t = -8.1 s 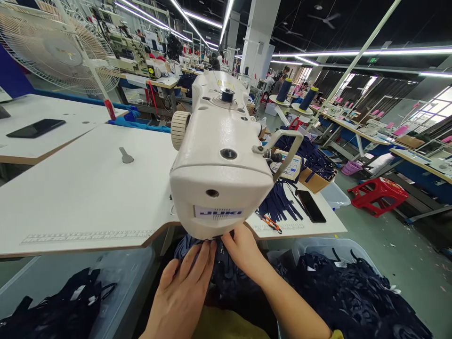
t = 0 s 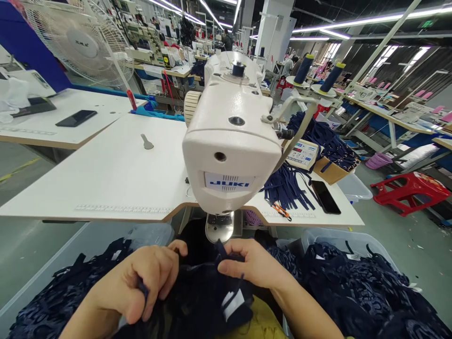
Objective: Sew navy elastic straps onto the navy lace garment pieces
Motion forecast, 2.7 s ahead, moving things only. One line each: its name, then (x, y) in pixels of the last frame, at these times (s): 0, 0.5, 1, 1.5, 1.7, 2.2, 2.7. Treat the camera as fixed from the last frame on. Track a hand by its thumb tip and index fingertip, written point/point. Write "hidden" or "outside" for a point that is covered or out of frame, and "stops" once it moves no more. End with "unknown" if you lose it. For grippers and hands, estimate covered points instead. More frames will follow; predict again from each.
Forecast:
navy lace garment piece: (198, 297) (224, 247) (231, 244) (232, 245) stops
left hand: (131, 320)/(152, 291) (214, 252)/(224, 228) (219, 242)/(232, 222) (218, 236)/(225, 221) (217, 236)/(225, 221) (222, 238)/(225, 220) (220, 239)/(226, 218)
right hand: (219, 268)/(227, 269) (227, 222)/(231, 223) (233, 213)/(232, 208) (232, 210)/(230, 204) stops

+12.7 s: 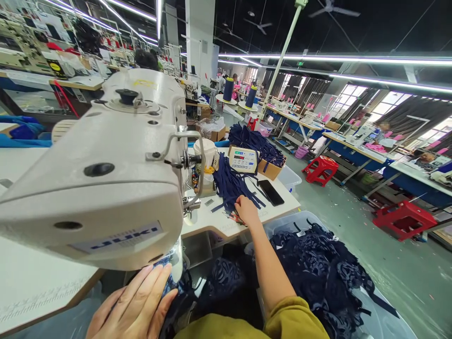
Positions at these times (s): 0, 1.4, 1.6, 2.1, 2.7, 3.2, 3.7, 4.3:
navy lace garment piece: (178, 299) (157, 311) (158, 312) (155, 315) (168, 305) (168, 305) (169, 302) (170, 301)
navy elastic strap: hidden (202, 222) (199, 230) (205, 227) (206, 229) (206, 227) (210, 216) hidden
left hand: (168, 300)/(170, 271) (146, 311)/(165, 285) (145, 309)/(167, 286) (144, 310)/(159, 285) (145, 311)/(171, 285) (151, 304)/(174, 284) (163, 291)/(174, 268) (161, 291)/(175, 267)
right hand: (237, 201)/(236, 202) (182, 250)/(180, 248) (178, 268)/(179, 258) (180, 256)/(188, 254) (172, 264)/(179, 259) (178, 251)/(181, 250) (167, 240)/(162, 243) (167, 239)/(161, 235)

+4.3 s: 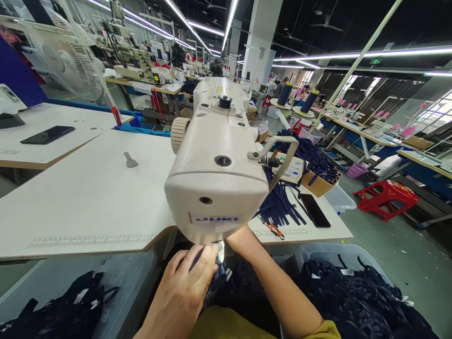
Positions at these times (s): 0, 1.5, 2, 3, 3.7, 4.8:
navy lace garment piece: (218, 281) (222, 278) (223, 277) (226, 289) (214, 309) (220, 278)
left hand: (211, 268)/(223, 252) (216, 269)/(221, 250) (217, 268)/(222, 249) (217, 272)/(227, 253) (218, 319)/(201, 333) (216, 271)/(223, 252)
right hand: (215, 224)/(210, 219) (217, 222)/(212, 222) (219, 224)/(215, 229) (228, 262)/(225, 269) (219, 307)/(213, 310) (226, 241)/(226, 239)

